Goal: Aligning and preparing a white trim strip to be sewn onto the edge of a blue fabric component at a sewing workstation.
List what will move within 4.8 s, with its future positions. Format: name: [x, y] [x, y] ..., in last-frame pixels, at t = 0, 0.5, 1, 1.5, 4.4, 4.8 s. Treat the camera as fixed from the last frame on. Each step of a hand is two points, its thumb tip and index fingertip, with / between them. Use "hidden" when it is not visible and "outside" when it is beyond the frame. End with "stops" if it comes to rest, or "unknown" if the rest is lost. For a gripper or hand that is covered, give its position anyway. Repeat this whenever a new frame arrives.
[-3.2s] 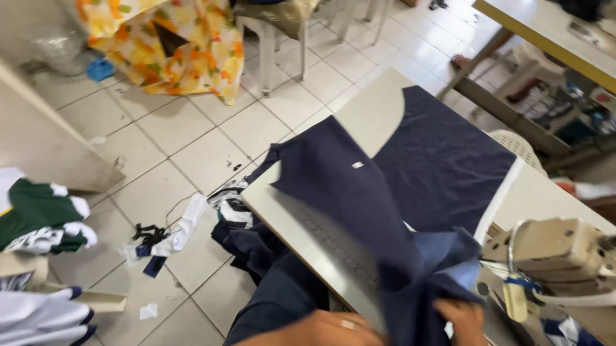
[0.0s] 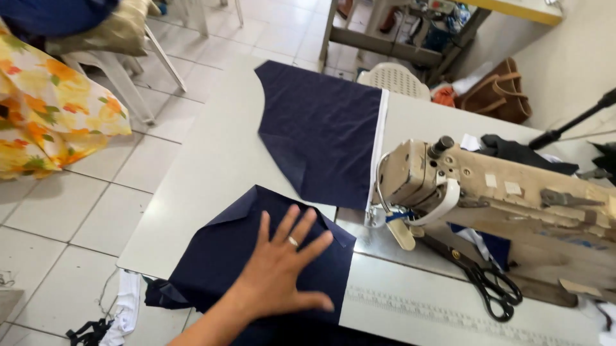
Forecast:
navy fabric panel with small sticker: [265, 269] [290, 254] [303, 252] [366, 258] [311, 250] [311, 250]
white trim strip: hidden hidden hidden hidden [442, 273] outside
left hand: [330, 312]/[330, 239] [359, 295]/[353, 224] [358, 287]/[351, 218] [337, 317]/[343, 235] [330, 254]/[341, 249] outside/[397, 335]

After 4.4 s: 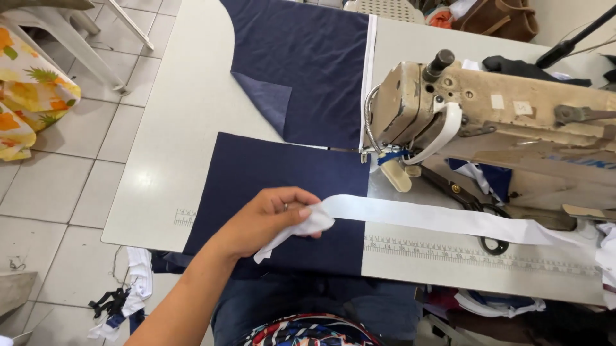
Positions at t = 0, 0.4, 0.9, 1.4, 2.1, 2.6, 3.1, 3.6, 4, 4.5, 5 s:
navy fabric panel with small sticker: [279, 207] [279, 207] [279, 207] [279, 207] [279, 207] [279, 207] [279, 207] [279, 207] [274, 221] [277, 211] [277, 211]
white trim strip: [433, 218] [371, 309] [366, 305] [370, 295] [378, 255] [363, 236] [353, 240] [355, 242] [356, 255] [361, 256] [364, 256]
left hand: [311, 212]/[323, 206] [348, 308]/[382, 292] [323, 301]/[325, 299] [317, 259]/[325, 260] [325, 216]/[319, 219] [340, 168]/[341, 163] [354, 172]/[345, 180] [345, 175]/[353, 185] [355, 212]/[355, 187] [361, 199]/[361, 174] [362, 198]/[363, 175]
right hand: outside/[544, 306] [351, 308]/[351, 307] [370, 310]/[375, 311] unknown

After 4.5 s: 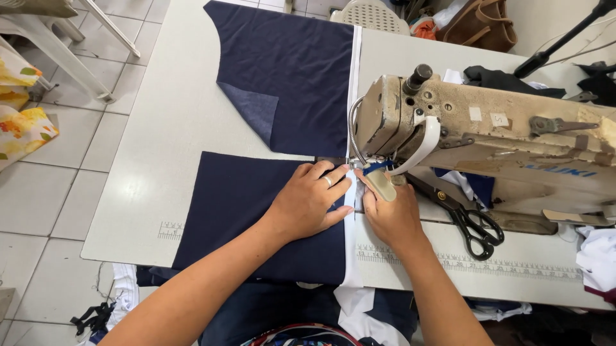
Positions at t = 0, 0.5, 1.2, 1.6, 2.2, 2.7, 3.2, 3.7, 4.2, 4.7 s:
navy fabric panel with small sticker: [265, 223] [266, 222] [270, 220] [270, 220] [265, 220] [266, 217] [267, 205] [268, 197] stops
white trim strip: [351, 264] [354, 265] [373, 272] [346, 273] [350, 267] [346, 262] [345, 252] [343, 250] [377, 248] [343, 255]
left hand: [350, 208]/[350, 182] [351, 207]/[352, 183] [355, 243]/[353, 225] [346, 275]/[338, 275] [340, 269]/[351, 230] [338, 265]/[348, 242] [340, 238]/[347, 216] [340, 217]/[346, 197] [345, 226]/[345, 204] [344, 297]/[333, 295]
right hand: [367, 186]/[368, 184] [368, 191]/[361, 178] [359, 300]/[375, 277] [344, 309]/[353, 319] [354, 271]/[350, 268] [350, 264]/[347, 260] [353, 240]/[348, 233] [353, 242]/[348, 228] [383, 272]/[390, 264] [348, 323]/[353, 304]

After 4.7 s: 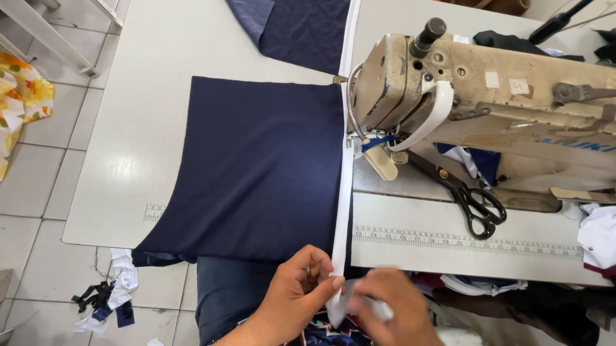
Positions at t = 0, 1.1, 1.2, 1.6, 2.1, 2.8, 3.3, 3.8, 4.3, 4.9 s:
navy fabric panel with small sticker: [258, 175] [259, 170] [259, 169] [261, 161] [259, 156] [263, 159] [263, 159] [263, 161] [263, 154] [269, 135]
white trim strip: [342, 235] [346, 220] [346, 217] [348, 205] [347, 192] [368, 200] [348, 206] [348, 201] [348, 191] [348, 175]
left hand: [342, 279]/[331, 277] [333, 253]/[343, 231] [332, 248]/[343, 227] [337, 224]/[345, 203] [335, 202]/[346, 180] [336, 249]/[334, 237] [348, 276]/[335, 277] [337, 243]/[342, 207] [333, 248]/[346, 229] [334, 213]/[348, 193]
right hand: [346, 305]/[351, 287] [347, 257]/[344, 253] [348, 251]/[344, 247] [354, 226]/[347, 224] [352, 209]/[346, 205] [382, 254]/[393, 245] [354, 296]/[362, 280] [355, 261]/[346, 258] [351, 258]/[345, 251] [358, 218]/[346, 214]

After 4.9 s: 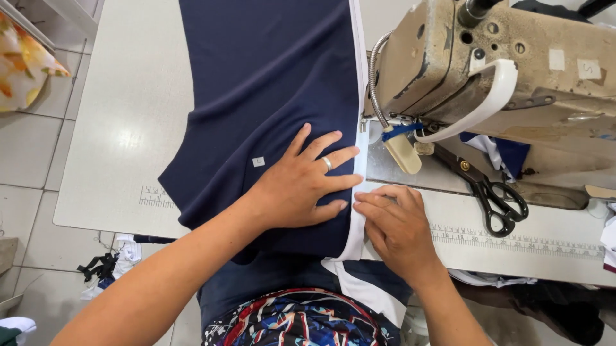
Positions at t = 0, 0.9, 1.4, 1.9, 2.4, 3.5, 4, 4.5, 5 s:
navy fabric panel with small sticker: [272, 115] [269, 106] [269, 106] [269, 106] [276, 116] [282, 99] [282, 91] [288, 98] [288, 98]
left hand: [342, 205]/[359, 183] [341, 194]/[346, 160] [342, 271]/[337, 273] [354, 277]/[338, 274] [338, 247]/[356, 209] [342, 200]/[353, 176] [341, 184]/[355, 160] [356, 268]/[357, 255] [351, 276]/[344, 280]
right hand: [368, 210]/[356, 206] [359, 244]/[359, 243] [325, 326]/outside [366, 259]/[357, 255] [356, 256]/[352, 249] [364, 201]/[355, 197] [362, 239]/[365, 225] [337, 335]/[339, 321] [367, 260]/[356, 259]

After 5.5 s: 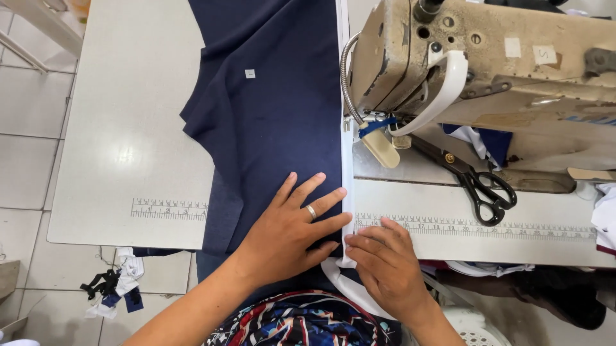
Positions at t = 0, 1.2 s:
left hand: [335, 243]/[348, 219] [330, 188]/[344, 169]
right hand: [354, 254]/[347, 254] [353, 196]/[345, 196]

